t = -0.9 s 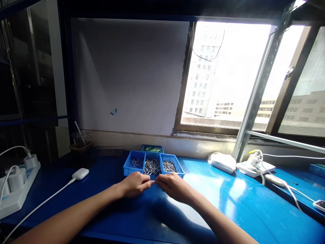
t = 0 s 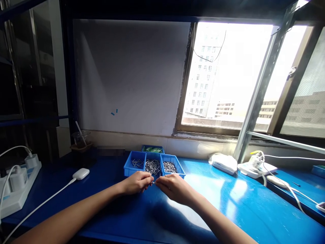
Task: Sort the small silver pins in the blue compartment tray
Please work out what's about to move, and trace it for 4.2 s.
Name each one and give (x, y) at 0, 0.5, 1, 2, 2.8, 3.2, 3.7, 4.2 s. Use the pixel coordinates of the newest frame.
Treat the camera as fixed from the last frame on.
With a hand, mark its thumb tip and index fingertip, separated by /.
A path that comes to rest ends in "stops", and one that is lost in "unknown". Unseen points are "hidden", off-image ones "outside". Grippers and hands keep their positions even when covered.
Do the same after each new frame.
left hand: (155, 181)/(150, 188) (156, 186)/(154, 187) (152, 187)/(152, 187) (152, 184)/(150, 188) (151, 186)/(149, 189) (150, 187)/(150, 190) (151, 186)/(153, 186) (152, 186)/(153, 186)
right hand: (157, 184)/(157, 189) (155, 187)/(159, 195) (157, 186)/(158, 188) (157, 189)/(160, 196) (158, 184)/(161, 191) (158, 184)/(158, 191) (158, 184)/(158, 190) (157, 186)/(153, 184)

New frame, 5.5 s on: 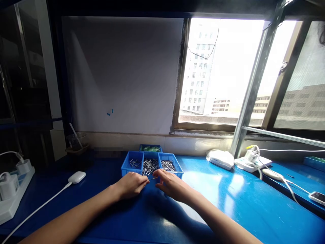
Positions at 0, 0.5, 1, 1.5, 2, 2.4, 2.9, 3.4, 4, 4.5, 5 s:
small silver pin: hidden hidden hidden hidden hidden (149, 184) (149, 187) (156, 184) hidden hidden hidden
left hand: (147, 182)/(145, 188) (148, 183)/(148, 185) (147, 187)/(147, 186) (146, 188)/(147, 187) (146, 188)/(147, 187) (146, 188)/(147, 185) (146, 186)/(145, 186) (149, 182)/(147, 185) (141, 177)/(143, 178) (141, 177)/(142, 179) (148, 183)/(147, 185)
right hand: (157, 183)/(153, 178) (158, 187)/(152, 190) (162, 173)/(157, 161) (152, 186)/(154, 183) (152, 190)/(149, 184) (155, 190)/(148, 187) (155, 194)/(147, 195) (165, 175)/(164, 177) (166, 174)/(166, 179) (163, 175)/(162, 174) (154, 187)/(153, 188)

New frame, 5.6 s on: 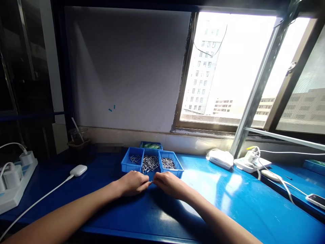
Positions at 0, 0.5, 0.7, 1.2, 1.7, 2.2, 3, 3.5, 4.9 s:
left hand: (150, 183)/(144, 188) (149, 184)/(143, 189) (149, 184)/(141, 190) (151, 183)/(148, 189) (151, 183)/(150, 190) (150, 186)/(152, 185) (148, 184)/(150, 185) (149, 184)/(150, 185) (150, 177)/(148, 183)

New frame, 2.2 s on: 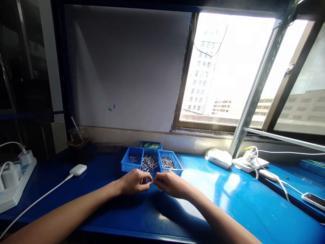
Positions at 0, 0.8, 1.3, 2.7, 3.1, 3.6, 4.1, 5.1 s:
left hand: (150, 186)/(152, 185) (147, 184)/(149, 185) (149, 184)/(149, 185) (150, 176)/(148, 182) (151, 182)/(152, 184) (150, 180)/(150, 183) (151, 178)/(153, 179) (150, 180)/(145, 183)

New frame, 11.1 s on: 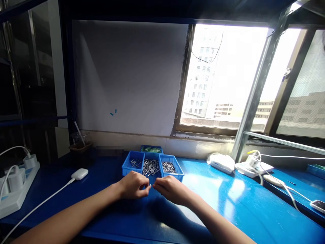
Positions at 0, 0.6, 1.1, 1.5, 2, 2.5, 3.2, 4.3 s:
left hand: (148, 188)/(145, 190) (148, 188)/(146, 191) (149, 185)/(146, 188) (150, 182)/(147, 185) (152, 185)/(152, 184) (149, 186)/(153, 186) (150, 184)/(150, 184) (142, 192)/(145, 193)

